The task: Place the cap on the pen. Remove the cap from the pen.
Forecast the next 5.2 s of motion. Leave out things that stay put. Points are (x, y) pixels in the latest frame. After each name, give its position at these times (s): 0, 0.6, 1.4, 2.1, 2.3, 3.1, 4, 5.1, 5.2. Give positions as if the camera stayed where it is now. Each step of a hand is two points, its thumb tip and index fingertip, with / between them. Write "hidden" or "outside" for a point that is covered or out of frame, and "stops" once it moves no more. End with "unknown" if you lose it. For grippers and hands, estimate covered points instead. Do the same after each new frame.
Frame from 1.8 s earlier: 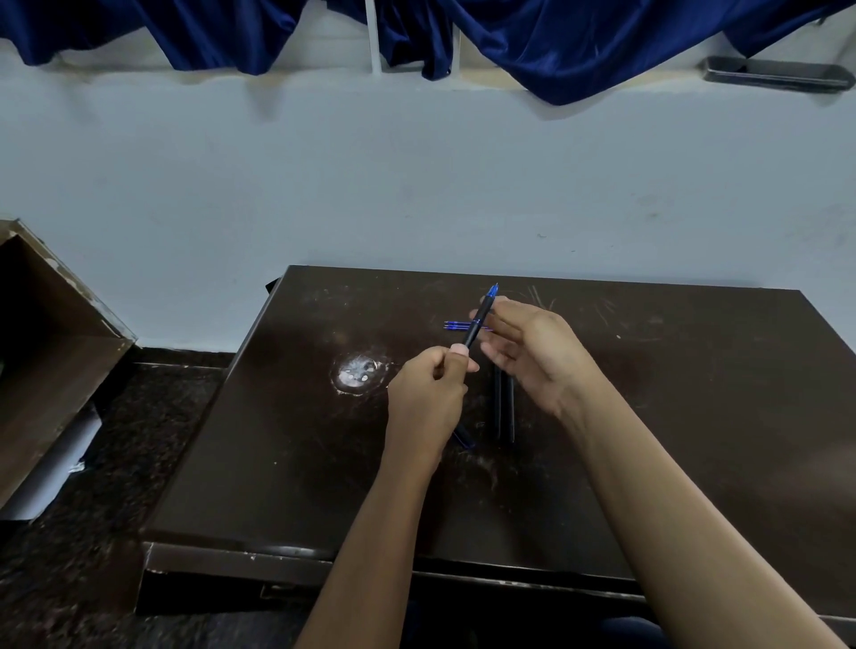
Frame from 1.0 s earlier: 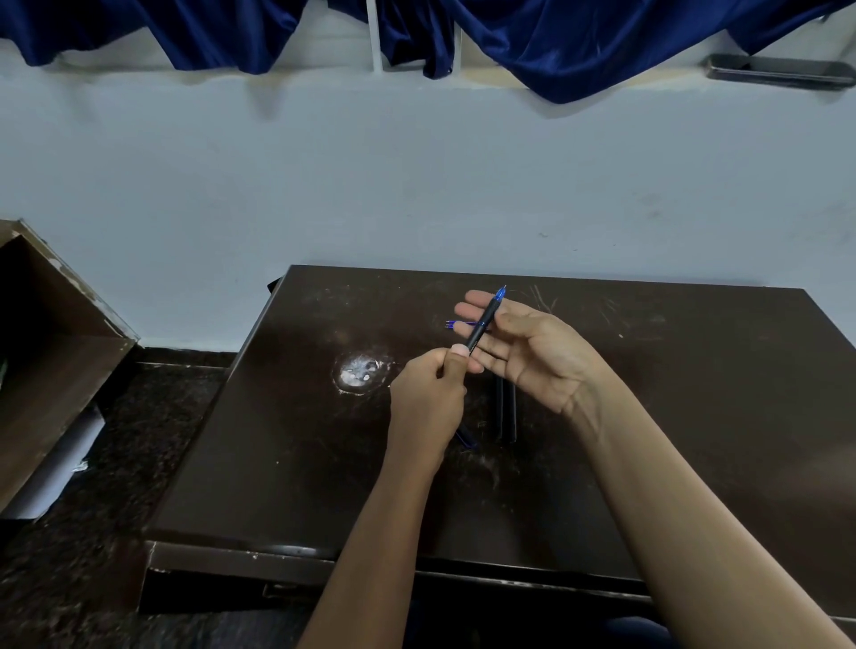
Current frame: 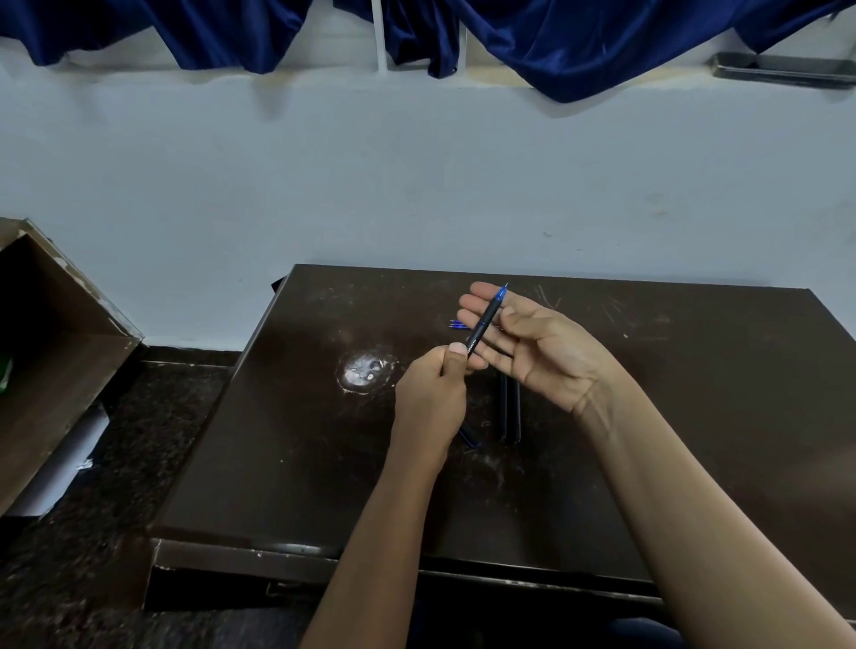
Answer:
black pen with blue tip: (476, 335) (472, 334) (441, 339) (451, 351) (455, 353) (462, 379) (475, 370) (467, 379) (456, 379)
black and blue pen cap: (468, 438) (468, 438) (500, 368) (531, 303) (522, 309) (494, 351) (482, 347) (469, 358) (457, 357)
pair of capped black pens: (510, 400) (510, 400) (510, 400) (510, 400) (510, 400) (510, 400) (517, 393) (484, 386) (470, 385)
left hand: (457, 340)/(486, 361) (453, 335)/(481, 362) (416, 354)/(436, 355) (437, 353)/(442, 352) (442, 358)/(447, 358) (442, 373)/(467, 394) (481, 372)/(473, 378) (464, 386)/(464, 380) (450, 388)/(452, 381)
right hand: (492, 317)/(471, 292) (484, 300)/(478, 289) (458, 444)/(461, 420) (542, 301)/(526, 296) (531, 305)/(514, 303) (491, 348)/(478, 354) (517, 389)/(524, 360) (484, 393)/(491, 364) (471, 393)/(475, 367)

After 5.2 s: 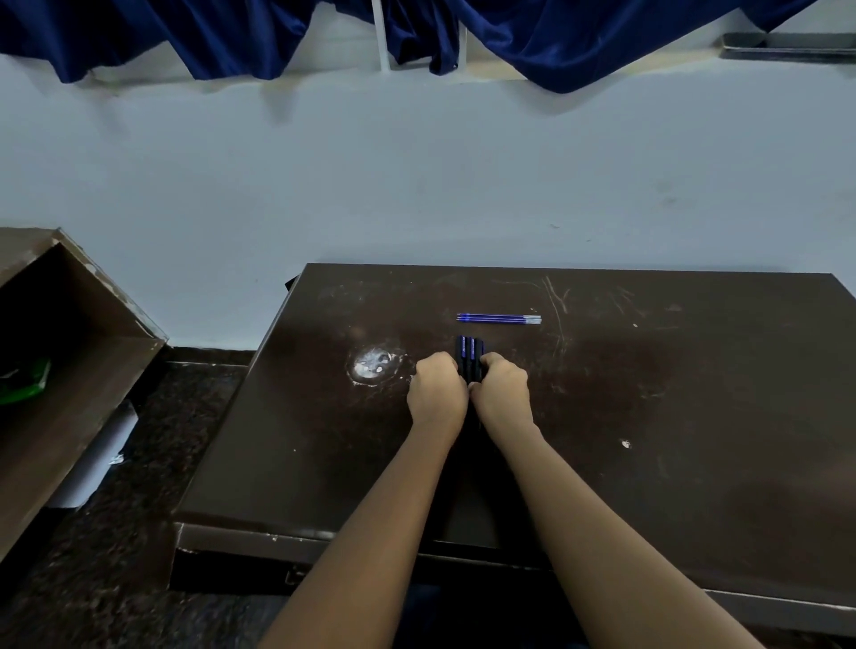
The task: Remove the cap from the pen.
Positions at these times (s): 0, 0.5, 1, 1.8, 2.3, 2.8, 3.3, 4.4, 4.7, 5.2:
black pen with blue tip: (461, 371) (444, 373) (445, 372) (445, 379) stops
black and blue pen cap: (461, 348) (444, 350) stops
pair of capped black pens: (475, 375) (458, 376) (459, 376) (462, 360) (458, 384) stops
bunch of blue pen refills: (499, 318) (499, 318) (499, 318) (483, 317) (530, 356) (545, 374) stops
left hand: (455, 378)/(457, 372) (437, 382)/(440, 374) (438, 377)/(436, 373) (449, 356)/(450, 349) (537, 412)/(508, 373) (565, 431)/(535, 372) (559, 421)/(540, 363) stops
right hand: (477, 384)/(481, 359) (458, 388)/(467, 358) (458, 380)/(469, 355) (502, 320)/(492, 315) (553, 365)/(550, 359) (542, 383)/(555, 379) (552, 374)/(555, 374) (557, 370)/(554, 370) stops

